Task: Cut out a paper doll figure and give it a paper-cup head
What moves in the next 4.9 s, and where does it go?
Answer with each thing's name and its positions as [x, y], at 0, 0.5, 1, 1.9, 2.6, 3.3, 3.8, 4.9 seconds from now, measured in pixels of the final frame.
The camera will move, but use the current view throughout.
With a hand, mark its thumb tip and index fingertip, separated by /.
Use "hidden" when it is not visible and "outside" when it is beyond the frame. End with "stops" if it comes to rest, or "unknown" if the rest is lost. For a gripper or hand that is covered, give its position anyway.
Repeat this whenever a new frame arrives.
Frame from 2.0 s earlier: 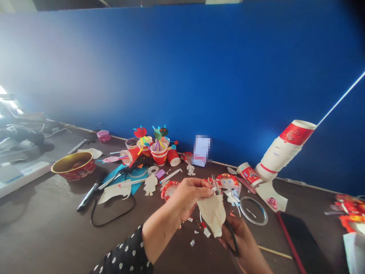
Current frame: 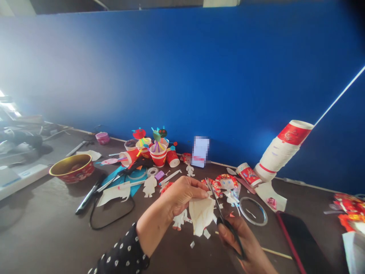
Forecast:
white paper doll cutout: [201, 214] [201, 210] [214, 202] [222, 197] [223, 202] [205, 180] [212, 186] [215, 193]
black-handled scissors: [222, 217] [222, 215] [239, 208] [244, 205] [243, 206] [227, 211] [223, 218] [227, 221]
left hand: [209, 196]/[207, 191] [207, 193]/[205, 189] [214, 186]/[209, 189] [222, 202]/[213, 199] [218, 198]/[222, 195] [208, 184]/[207, 183] [218, 194]/[216, 192] [224, 198]/[221, 197]
right hand: [218, 224]/[224, 242] [218, 220]/[222, 238] [222, 214]/[223, 213] [229, 208]/[232, 215] [229, 208]/[233, 216] [221, 219]/[220, 228] [217, 229]/[219, 236] [226, 229]/[222, 235]

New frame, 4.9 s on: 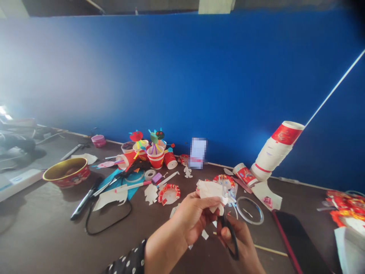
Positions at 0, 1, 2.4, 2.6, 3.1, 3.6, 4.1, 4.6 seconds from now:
white paper doll cutout: [212, 193] [207, 186] [205, 189] [203, 192] [210, 202] [209, 203] [215, 207] [220, 202]
left hand: [221, 198]/[217, 197] [214, 198]/[214, 194] [210, 195]/[211, 191] [203, 179]/[198, 182] [210, 189]/[202, 189] [210, 185]/[203, 189] [211, 190]/[208, 193] [215, 197]/[210, 197]
right hand: [223, 228]/[219, 235] [221, 227]/[224, 239] [214, 231]/[224, 241] [212, 233]/[224, 242] [225, 236]/[228, 245] [225, 235]/[228, 246] [232, 236]/[232, 246] [228, 234]/[227, 244]

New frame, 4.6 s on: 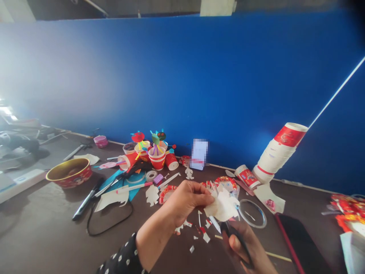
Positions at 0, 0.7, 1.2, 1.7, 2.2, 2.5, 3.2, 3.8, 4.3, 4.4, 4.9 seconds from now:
white paper doll cutout: [222, 205] [227, 199] [227, 198] [225, 198] [222, 199] [218, 199] [207, 199] [209, 188] [207, 191] stops
black-handled scissors: [227, 225] [224, 224] [223, 223] [224, 221] [224, 221] [225, 220] [222, 222] [224, 216] stops
left hand: [217, 199]/[212, 200] [222, 201]/[216, 204] [220, 199]/[214, 203] [217, 198]/[212, 199] [212, 195]/[209, 197] [210, 193]/[206, 194] [202, 187]/[199, 188] [213, 186]/[214, 184] [217, 189]/[217, 193] stops
right hand: [231, 237]/[230, 248] [229, 238]/[227, 248] [228, 236]/[227, 245] [227, 234]/[226, 244] [226, 235]/[225, 244] [226, 234]/[226, 246] [222, 233]/[226, 248] [220, 223]/[221, 240] [218, 224]/[219, 238] [217, 224]/[219, 238] [220, 225]/[223, 239]

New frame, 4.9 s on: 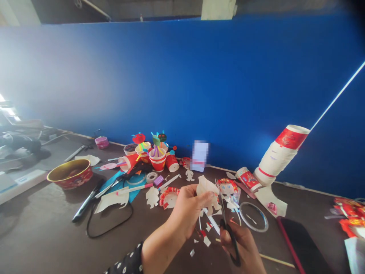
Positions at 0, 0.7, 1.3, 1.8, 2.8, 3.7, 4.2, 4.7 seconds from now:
white paper doll cutout: [208, 193] [204, 188] [203, 187] [205, 188] [213, 200] [225, 209] [225, 199] [226, 197]
black-handled scissors: [225, 220] [223, 221] [223, 221] [222, 222] [226, 225] [227, 228] [226, 226] [224, 224]
left hand: [216, 192]/[217, 196] [212, 189]/[212, 193] [210, 188]/[211, 190] [210, 191]/[210, 192] [221, 204]/[221, 202] [215, 199]/[210, 201] [221, 200]/[216, 207] [224, 204]/[216, 209]
right hand: [221, 228]/[224, 243] [215, 229]/[223, 245] [214, 229]/[226, 246] [215, 234]/[218, 245] [222, 233]/[223, 245] [228, 236]/[229, 249] [228, 238]/[228, 249] [223, 238]/[224, 249]

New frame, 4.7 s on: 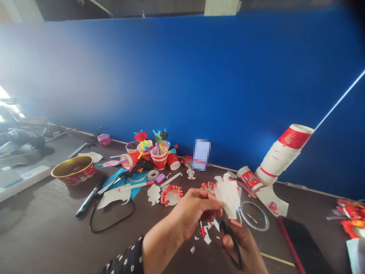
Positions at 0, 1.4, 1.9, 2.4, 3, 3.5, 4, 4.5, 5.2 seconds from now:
white paper doll cutout: [228, 196] [221, 207] [228, 203] [224, 209] [209, 178] [220, 189] [221, 190] [221, 189] [218, 188]
black-handled scissors: [225, 222] [250, 213] [245, 216] [246, 214] [220, 218] [223, 219] stops
left hand: [225, 203]/[217, 207] [220, 208]/[218, 210] [230, 212]/[225, 216] [220, 205]/[216, 208] [206, 180]/[203, 184] [218, 192]/[214, 198] [218, 193]/[213, 199] [219, 194]/[213, 200] [215, 191]/[209, 197]
right hand: [224, 235]/[225, 246] [234, 213]/[235, 218] [230, 217]/[228, 216] [230, 218]/[228, 218] [212, 226]/[215, 240] [216, 229]/[217, 241] [222, 230]/[218, 243] [222, 227]/[224, 241] [221, 226]/[225, 241]

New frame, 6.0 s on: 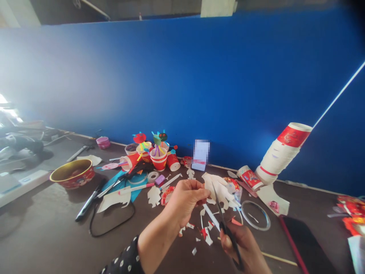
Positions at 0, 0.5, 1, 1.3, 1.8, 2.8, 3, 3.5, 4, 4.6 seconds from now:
white paper doll cutout: [217, 190] [215, 191] [215, 192] [213, 193] [213, 193] [213, 192] [214, 192] [216, 194] [219, 203] [221, 204]
left hand: [212, 191]/[206, 195] [209, 193]/[203, 194] [208, 193]/[203, 194] [206, 180]/[204, 182] [206, 182]/[201, 184] [215, 194]/[209, 196] [216, 195]/[212, 196] [220, 195]/[216, 195] stops
right hand: [221, 235]/[225, 248] [214, 237]/[223, 249] [213, 239]/[225, 250] [212, 241]/[222, 250] [212, 240]/[223, 251] [229, 237]/[231, 250] [229, 236]/[229, 247] [229, 236]/[230, 250] [227, 235]/[227, 249] [228, 231]/[226, 244]

